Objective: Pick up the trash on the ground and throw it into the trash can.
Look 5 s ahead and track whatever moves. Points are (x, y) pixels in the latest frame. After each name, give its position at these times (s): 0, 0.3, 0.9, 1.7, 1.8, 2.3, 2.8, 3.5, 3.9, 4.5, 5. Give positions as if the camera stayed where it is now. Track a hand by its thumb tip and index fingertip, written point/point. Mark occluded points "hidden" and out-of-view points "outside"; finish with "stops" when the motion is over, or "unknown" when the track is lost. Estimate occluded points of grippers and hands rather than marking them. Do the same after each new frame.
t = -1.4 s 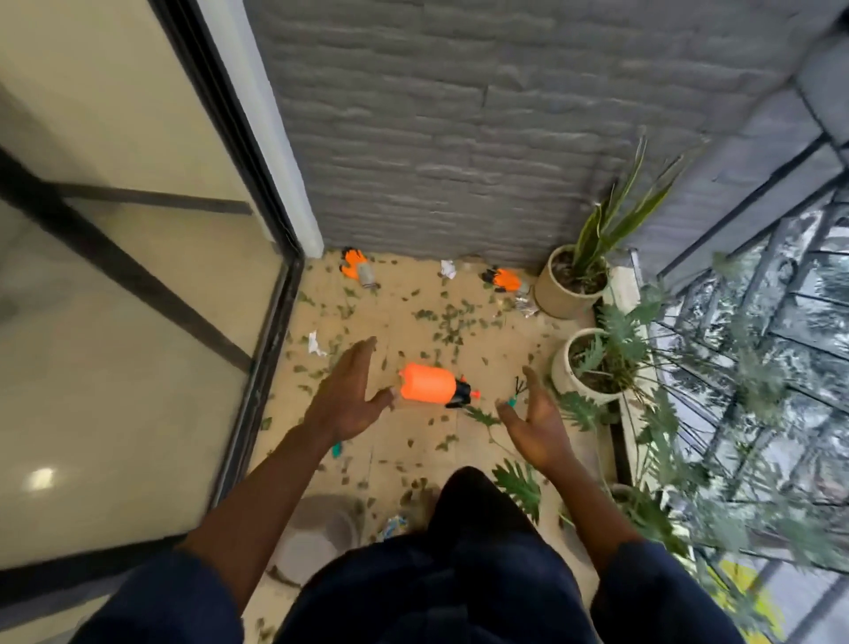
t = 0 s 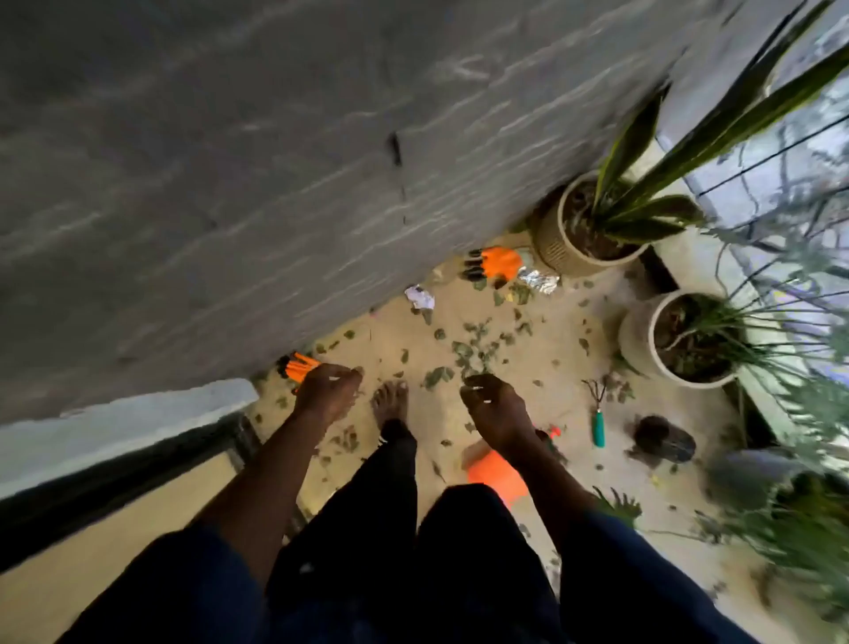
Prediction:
crumpled white paper: (419, 297) (419, 297) (419, 297) (449, 303) (461, 303) (495, 276) (505, 285) (506, 314) (510, 323) stops
silver foil wrapper: (539, 280) (539, 280) (539, 280) (539, 280) (539, 280) (539, 280) (538, 278) (550, 306) (548, 344) (556, 360) (553, 360)
small yellow scrap: hidden (507, 297) (507, 297) (507, 297) (507, 297) hidden hidden (548, 319) (545, 354) (549, 369) (547, 371)
left hand: (360, 369)/(356, 378) (380, 348)/(376, 355) (381, 306)/(378, 316) (449, 309)/(450, 308) (463, 309)/(464, 307) (502, 285)/(496, 255) (502, 290)/(523, 266) (503, 317)/(516, 309) (516, 323)/(515, 317) (523, 323)/(522, 320) (525, 316)/(522, 315)
right hand: (462, 393)/(464, 388) (433, 358)/(433, 360) (424, 310)/(435, 293) (457, 317)/(457, 316) (466, 318)/(466, 318) (508, 296)/(511, 290) (543, 291)/(547, 280) (552, 319)/(553, 319) (549, 356)/(550, 357) (553, 372)/(553, 373) (551, 373)/(551, 375)

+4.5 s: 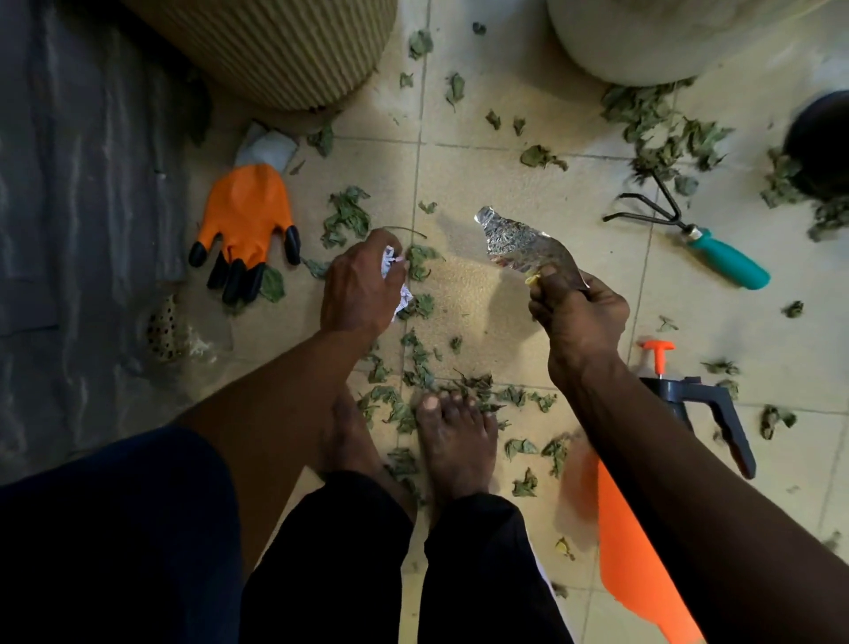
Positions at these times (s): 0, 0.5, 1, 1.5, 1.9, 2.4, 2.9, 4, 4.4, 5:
crumpled white paper: (395, 279) (398, 272) (526, 304) (719, 244) (660, 359) (574, 423) (569, 415) (786, 372) (514, 163) (477, 141)
silver foil wrapper: (524, 246) (519, 255) (581, 263) (712, 219) (661, 318) (575, 407) (571, 402) (728, 365) (510, 167) (480, 148)
small yellow scrap: (532, 277) (531, 291) (557, 270) hidden hidden hidden hidden hidden hidden hidden
small pink and blue wrapper: hidden hidden hidden hidden hidden (639, 430) (617, 414) (769, 340) hidden hidden
left hand: (398, 260)/(393, 256) (388, 244)/(385, 246) (549, 266)/(541, 292) (746, 182)/(698, 244) (667, 296)/(633, 348) (589, 389)/(561, 412) (586, 386)/(561, 403) outside/(749, 362) (532, 126)/(524, 166) (504, 100)/(485, 140)
right hand: (544, 274)/(546, 275) (542, 285)/(546, 288) (547, 278)/(553, 282) (694, 260)/(667, 294) (696, 358)/(690, 380) (650, 475)/(652, 448) (620, 415)/(631, 431) (791, 389)/(794, 377) (584, 197)/(583, 180) (567, 151)/(566, 152)

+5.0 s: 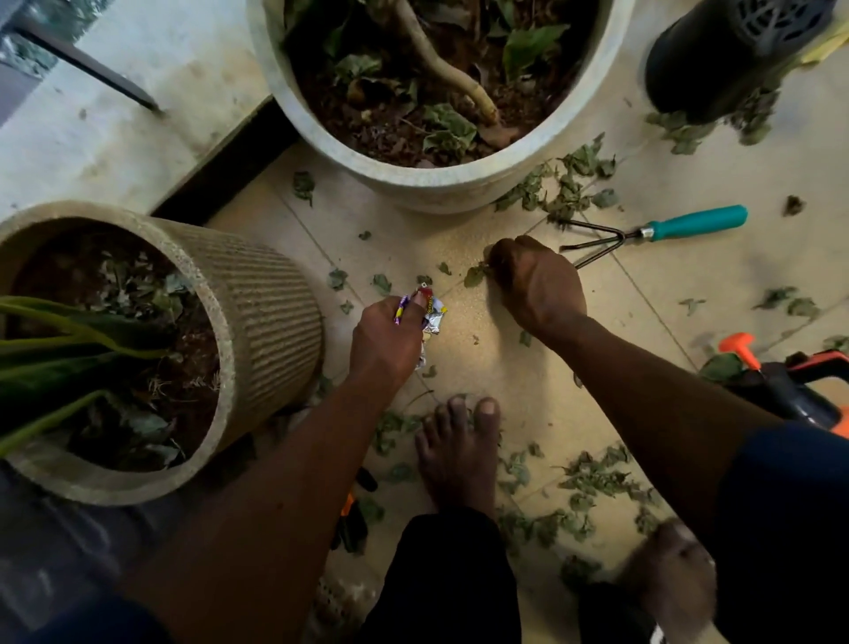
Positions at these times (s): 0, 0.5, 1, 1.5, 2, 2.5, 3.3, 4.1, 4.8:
crumpled white paper: (427, 325) (583, 367) outside outside outside outside outside hidden hidden
silver foil wrapper: (431, 313) (610, 329) hidden hidden hidden hidden hidden hidden hidden
tiny pink candy wrapper: (490, 263) (656, 293) hidden hidden hidden hidden hidden hidden hidden
left hand: (422, 285)/(431, 311) (608, 288)/(616, 321) outside outside outside outside outside unknown
right hand: (493, 262)/(493, 256) (664, 322)/(664, 324) outside outside outside outside outside unknown

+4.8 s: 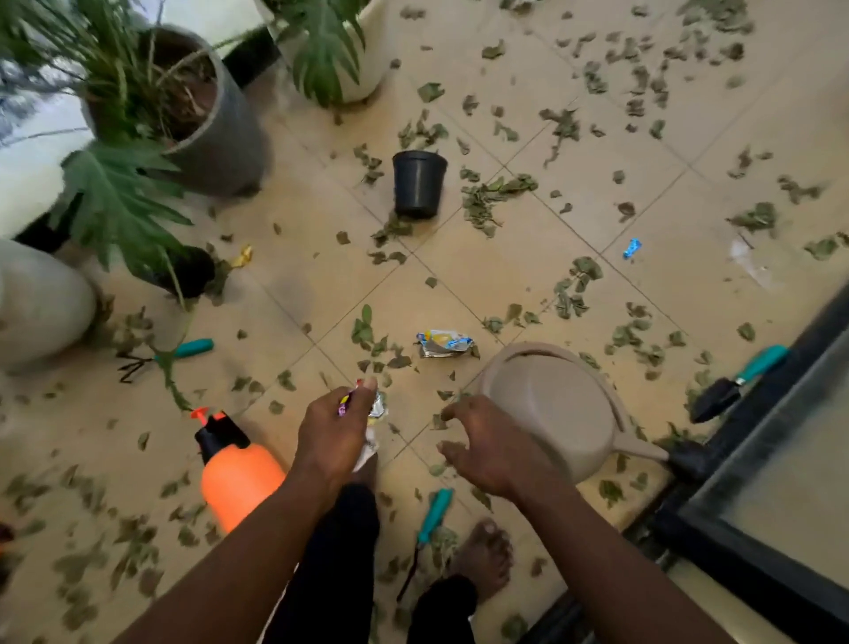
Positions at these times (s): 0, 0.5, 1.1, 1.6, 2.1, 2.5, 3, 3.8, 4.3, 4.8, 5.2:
crumpled white paper: (367, 432) (362, 367) (325, 271) (321, 215) (327, 224) (335, 252) (354, 264) (446, 268) (600, 320) (735, 280) (726, 242)
blue and yellow foil wrapper: (444, 344) (441, 340) (350, 255) (328, 215) hidden hidden hidden hidden hidden hidden hidden
yellow candy wrapper: (241, 256) (241, 256) (241, 256) (241, 256) (241, 256) (246, 250) (323, 237) hidden hidden hidden hidden
left hand: (369, 373)/(378, 406) (361, 330)/(365, 354) (316, 226)/(318, 240) (317, 198)/(309, 190) (303, 172)/(295, 174) (273, 269)/(251, 245) (320, 233)/(311, 225) (444, 211)/(446, 213) (639, 250)/(651, 259) (762, 182)/(754, 192) (693, 172)/(689, 175)
right hand: (439, 440)/(441, 411) (439, 380)/(446, 354) (333, 266)/(315, 255) (326, 207)/(303, 217) (318, 199)/(302, 201) (326, 227)/(324, 230) (351, 236)/(340, 243) (450, 210)/(436, 234) (630, 271)/(605, 282) (740, 242)/(753, 253) (738, 221)/(739, 210)

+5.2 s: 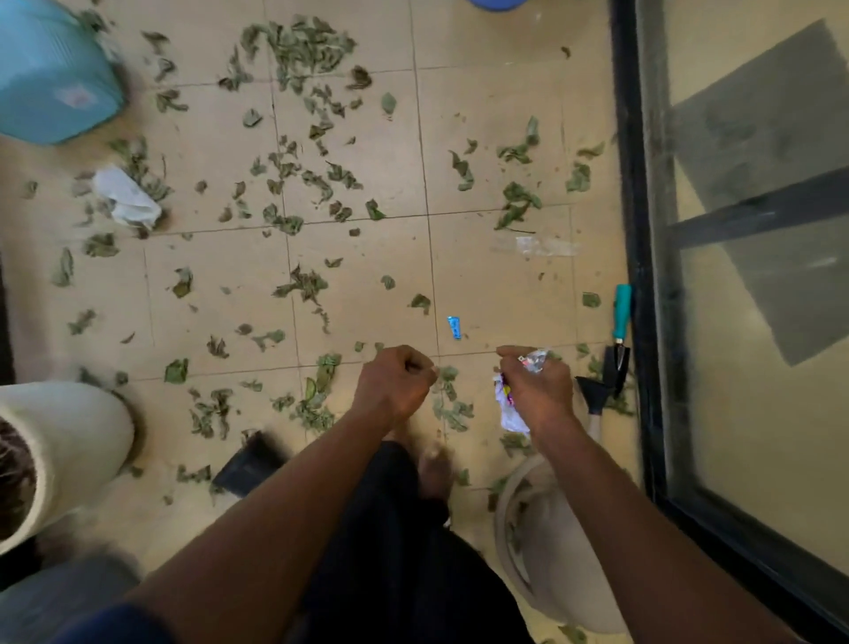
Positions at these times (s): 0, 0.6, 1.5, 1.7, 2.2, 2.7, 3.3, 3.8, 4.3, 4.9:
crumpled white paper: (511, 405) (537, 258) (436, 198) (335, 101) outside outside (98, 112) outside hidden hidden
yellow candy wrapper: hidden hidden (404, 206) (292, 124) hidden hidden (75, 123) hidden hidden hidden
small blue candy wrapper: (454, 327) (451, 322) (408, 205) (316, 128) (138, 111) outside (106, 125) outside hidden hidden
clear plastic wrapper: (541, 246) (519, 243) hidden hidden hidden hidden hidden hidden hidden hidden
white tissue: (126, 197) (126, 197) (126, 197) (126, 197) (126, 197) (126, 197) (126, 192) outside hidden hidden
left hand: (433, 366)/(432, 371) (466, 320)/(445, 314) (397, 206)/(394, 205) (306, 130)/(301, 133) outside outside (114, 189)/(113, 205) outside unknown
right hand: (503, 363)/(495, 360) (530, 257)/(541, 240) (423, 165)/(415, 200) (288, 82)/(292, 127) (4, 95)/outside outside (102, 121)/(101, 106) outside unknown

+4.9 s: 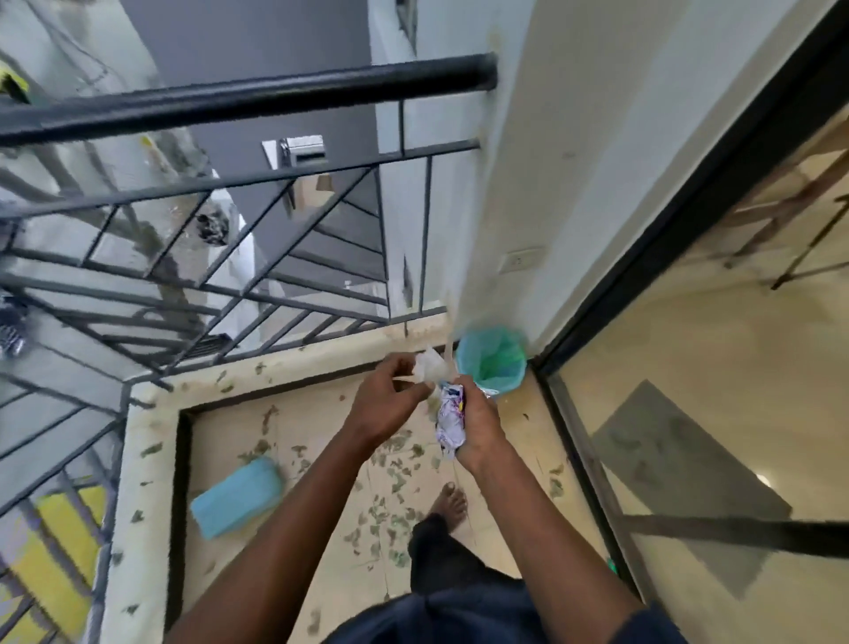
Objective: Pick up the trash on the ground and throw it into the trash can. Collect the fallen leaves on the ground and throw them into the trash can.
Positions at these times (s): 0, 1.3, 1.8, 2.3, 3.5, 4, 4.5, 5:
crumpled white paper: (451, 418) (494, 349) (490, 366) (509, 345) hidden hidden hidden hidden
white tissue: (430, 368) (520, 340) hidden hidden hidden hidden hidden hidden
left hand: (431, 385)/(426, 363) (507, 348)/(506, 350) (480, 367)/(476, 369) (512, 338)/(506, 343) outside outside unknown
right hand: (448, 386)/(450, 396) (515, 347)/(505, 347) (491, 372)/(486, 365) (499, 363)/(505, 364) outside outside unknown

